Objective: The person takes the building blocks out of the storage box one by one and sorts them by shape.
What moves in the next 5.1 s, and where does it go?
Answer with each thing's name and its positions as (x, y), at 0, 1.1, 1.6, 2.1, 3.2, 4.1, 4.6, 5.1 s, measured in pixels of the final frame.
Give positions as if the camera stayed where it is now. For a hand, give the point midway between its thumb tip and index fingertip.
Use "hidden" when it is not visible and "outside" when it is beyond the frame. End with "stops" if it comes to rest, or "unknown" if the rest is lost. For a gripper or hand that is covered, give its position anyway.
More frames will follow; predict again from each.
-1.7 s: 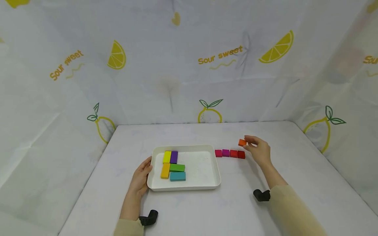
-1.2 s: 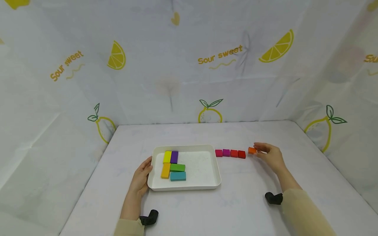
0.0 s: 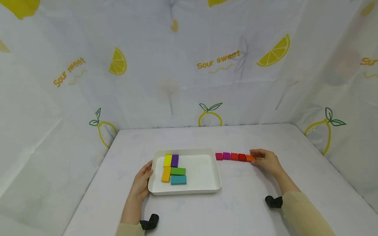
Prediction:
green rectangular block: (178, 171) (178, 171) (178, 171) (177, 171) (183, 170) (192, 160) (218, 153) (225, 162)
right hand: (256, 157) (222, 150) (190, 163) (181, 168) (188, 168) (198, 158) (226, 152) (233, 160)

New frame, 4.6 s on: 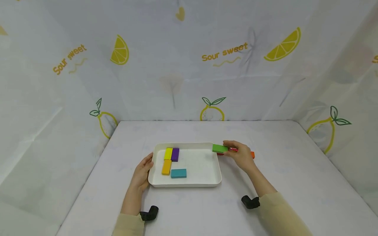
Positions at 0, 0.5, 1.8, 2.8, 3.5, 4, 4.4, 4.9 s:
green rectangular block: (220, 149) (227, 157) (225, 163) stops
teal rectangular block: (178, 173) (178, 173) (178, 173) (178, 173) (179, 174) (179, 174) (185, 168) (216, 153)
right hand: (228, 148) (235, 156) (230, 155) (186, 169) (184, 174) (184, 174) (191, 168) (223, 153)

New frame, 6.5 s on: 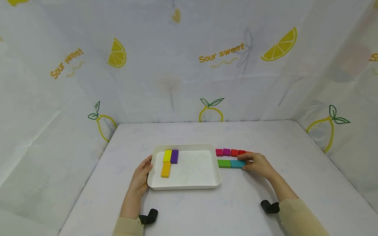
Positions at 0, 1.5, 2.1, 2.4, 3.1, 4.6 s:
amber rectangular block: (166, 169) (166, 169) (165, 170) (164, 170) (164, 170) (204, 147)
right hand: (244, 163) (179, 166) (170, 169) (170, 170) (167, 170) (210, 147)

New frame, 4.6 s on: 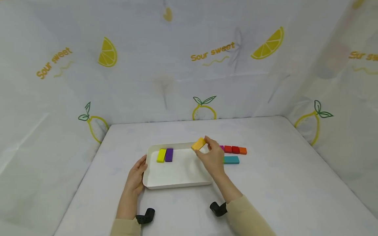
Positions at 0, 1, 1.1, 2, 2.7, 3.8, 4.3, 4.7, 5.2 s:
amber rectangular block: (198, 144) (249, 158) stops
right hand: (204, 144) (256, 157) (256, 157) (256, 159) (254, 151) (173, 156) (172, 161) (171, 155) (173, 158)

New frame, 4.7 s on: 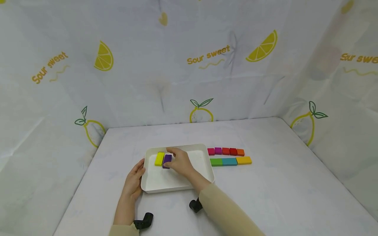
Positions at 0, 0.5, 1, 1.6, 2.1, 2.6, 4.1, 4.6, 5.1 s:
purple rectangular block: (167, 161) (167, 161) (168, 160) (221, 141) (258, 153) (261, 159) hidden (260, 159) (260, 159)
right hand: (169, 157) (171, 161) (173, 159) (228, 141) (265, 153) (270, 159) (251, 147) (191, 147) (160, 161)

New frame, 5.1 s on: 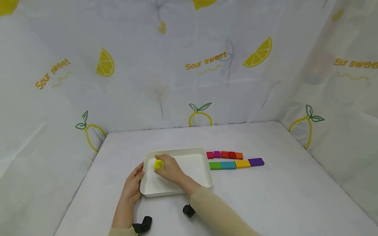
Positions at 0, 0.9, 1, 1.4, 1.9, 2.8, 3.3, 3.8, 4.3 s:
bright yellow rectangular block: (158, 165) (160, 168) (160, 168) (160, 168) (161, 166) (242, 145) (273, 158) (272, 160) (269, 159)
right hand: (159, 164) (162, 172) (163, 169) (164, 168) (166, 165) (248, 144) (282, 157) stops

